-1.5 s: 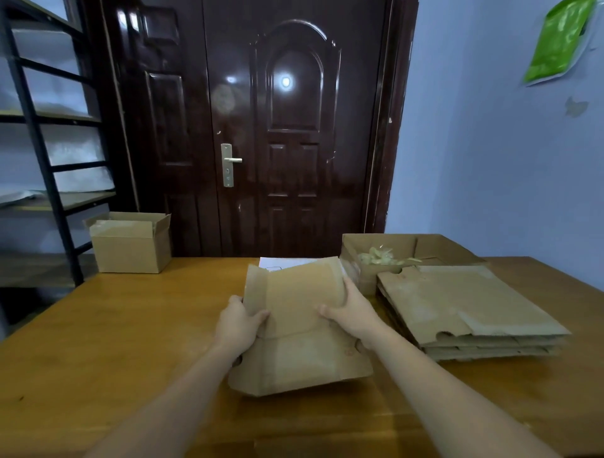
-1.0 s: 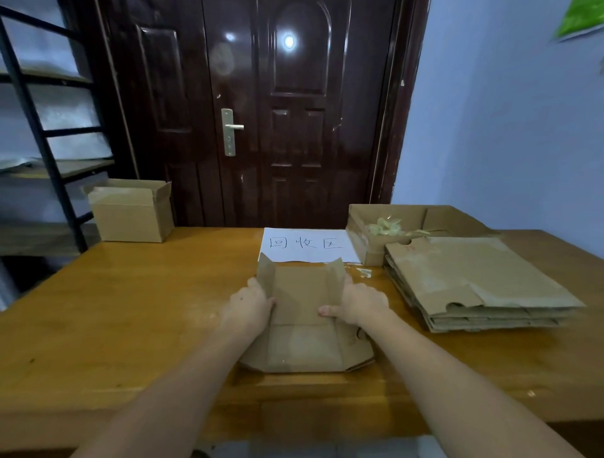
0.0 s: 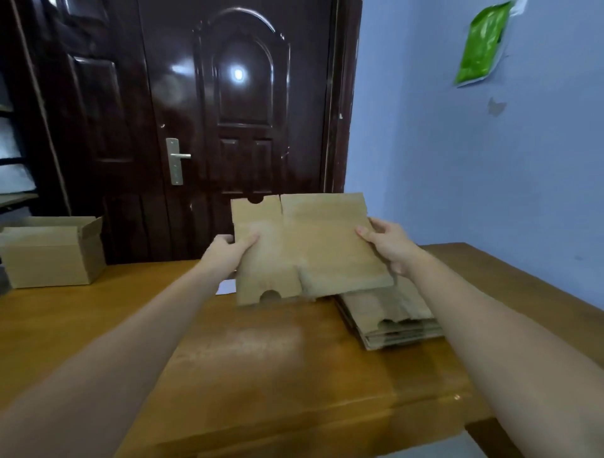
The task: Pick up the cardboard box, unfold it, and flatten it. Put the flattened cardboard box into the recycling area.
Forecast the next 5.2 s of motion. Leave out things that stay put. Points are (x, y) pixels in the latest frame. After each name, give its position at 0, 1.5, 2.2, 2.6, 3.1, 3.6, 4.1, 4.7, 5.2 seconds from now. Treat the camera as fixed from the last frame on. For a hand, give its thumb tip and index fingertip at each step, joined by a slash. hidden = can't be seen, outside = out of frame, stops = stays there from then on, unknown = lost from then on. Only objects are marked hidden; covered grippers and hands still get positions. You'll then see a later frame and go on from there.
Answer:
flat cardboard box with semicircular notches: (307, 247) (396, 295) (390, 281) stops
small taped cardboard box: (52, 252) (52, 252) (52, 252) (52, 252) (67, 257) (139, 289) (207, 305) stops
left hand: (258, 232)/(242, 240) (359, 290)/(344, 273) (113, 269)/(104, 241) (44, 244)/(31, 218) (59, 246)/(58, 220) (142, 283)/(153, 279) (211, 274)/(217, 282) (207, 321)/(182, 273) (204, 319)/(182, 276)
right hand: (356, 228)/(362, 221) (424, 281)/(428, 277) (142, 269)/(141, 241) (59, 238)/(60, 213) (86, 243)/(68, 231) (185, 276)/(168, 275) (233, 301)/(220, 275) (212, 311)/(219, 264) (208, 306)/(226, 265)

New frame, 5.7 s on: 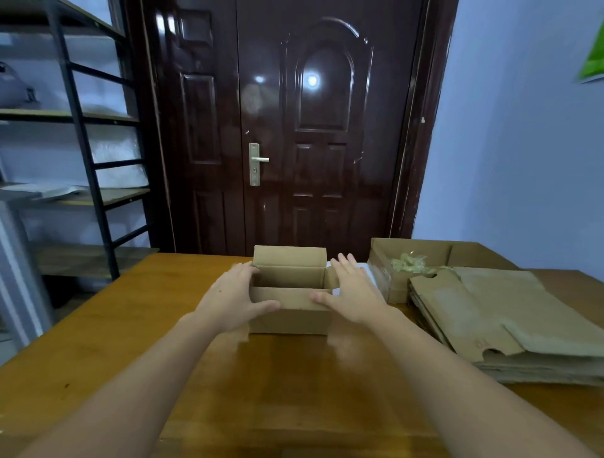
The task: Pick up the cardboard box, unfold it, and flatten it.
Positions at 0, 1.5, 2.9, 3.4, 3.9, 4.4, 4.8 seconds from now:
small taped cardboard box: (291, 297) (284, 271) (304, 345) (307, 339) (280, 339) stops
left hand: (283, 302)/(262, 266) (265, 309)/(248, 269) (296, 358)/(286, 327) (315, 368)/(312, 332) (311, 361)/(311, 320) (319, 336)/(316, 317) (314, 356)/(314, 315)
right hand: (308, 292)/(333, 254) (318, 305)/(324, 267) (331, 291)/(328, 276) (336, 343)/(318, 320) (321, 364)/(318, 310) (311, 350)/(320, 313) (317, 338)/(320, 312)

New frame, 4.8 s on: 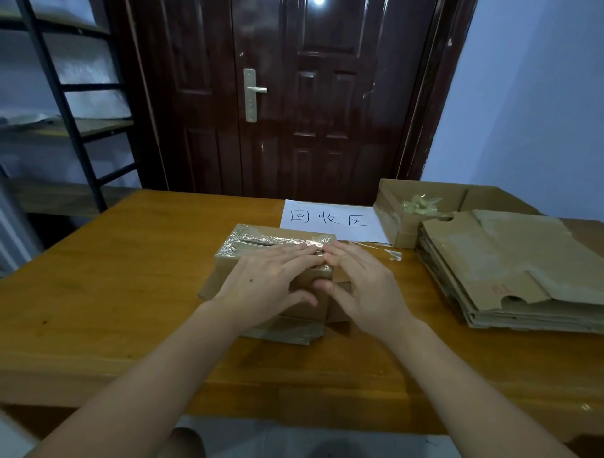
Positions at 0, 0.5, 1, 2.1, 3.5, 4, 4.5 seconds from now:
left hand: (315, 299)/(317, 256) (320, 276)/(319, 253) (312, 310)/(299, 243) (313, 313)/(299, 246) (314, 310)/(301, 244) (316, 312)/(300, 245) (317, 307)/(304, 242)
right hand: (319, 280)/(324, 252) (324, 285)/(325, 250) (312, 290)/(310, 253) (309, 286)/(315, 254) (312, 267)/(313, 254) (309, 292)/(311, 248) (309, 287)/(314, 239)

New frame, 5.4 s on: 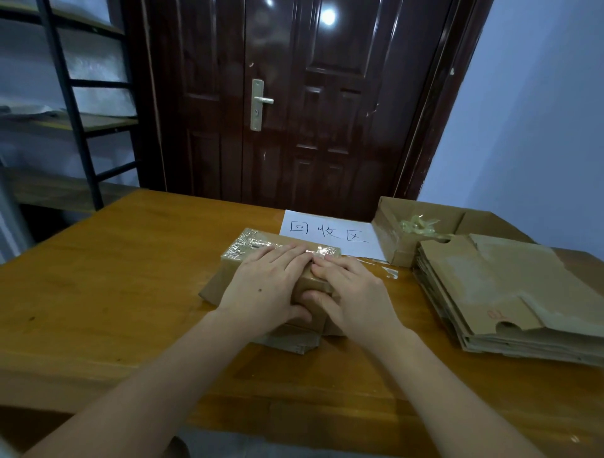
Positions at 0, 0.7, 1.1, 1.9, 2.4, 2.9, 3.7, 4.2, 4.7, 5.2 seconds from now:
left hand: (308, 328)/(302, 262) (311, 323)/(304, 257) (312, 321)/(305, 256) (313, 319)/(306, 253) stops
right hand: (311, 292)/(317, 266) (310, 290)/(316, 265) (312, 282)/(316, 264) (317, 279)/(314, 264) (318, 277)/(315, 265) (316, 276)/(316, 269) (318, 282)/(306, 267) (317, 276)/(311, 269) (318, 269)/(309, 267) (317, 305)/(310, 263)

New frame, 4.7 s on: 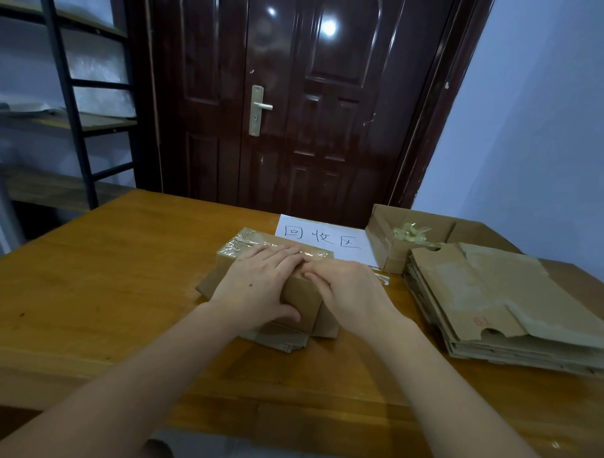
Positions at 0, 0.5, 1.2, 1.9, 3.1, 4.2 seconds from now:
left hand: (302, 321)/(299, 256) (303, 320)/(300, 255) (321, 308)/(287, 261) (319, 310)/(287, 259) (312, 305)/(284, 262) (282, 308)/(285, 245)
right hand: (309, 272)/(301, 271) (307, 308)/(302, 266) (314, 269)/(310, 270) (316, 266)/(309, 259) (290, 277)/(289, 274) (269, 280)/(256, 280)

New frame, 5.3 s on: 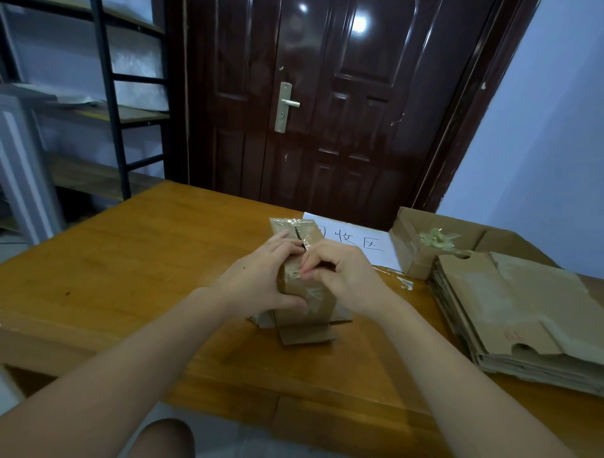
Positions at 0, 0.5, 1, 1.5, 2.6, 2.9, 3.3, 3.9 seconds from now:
left hand: (310, 302)/(306, 244) (309, 304)/(309, 246) (304, 306)/(306, 246) (305, 305)/(304, 243) (307, 305)/(306, 239) (305, 305)/(304, 244) (297, 303)/(296, 242) (300, 303)/(296, 233)
right hand: (308, 276)/(305, 274) (295, 287)/(272, 264) (290, 280)/(287, 283) (290, 273)/(295, 267) (301, 277)/(288, 259) (304, 272)/(303, 271) (342, 251)/(344, 254) (291, 273)/(282, 258)

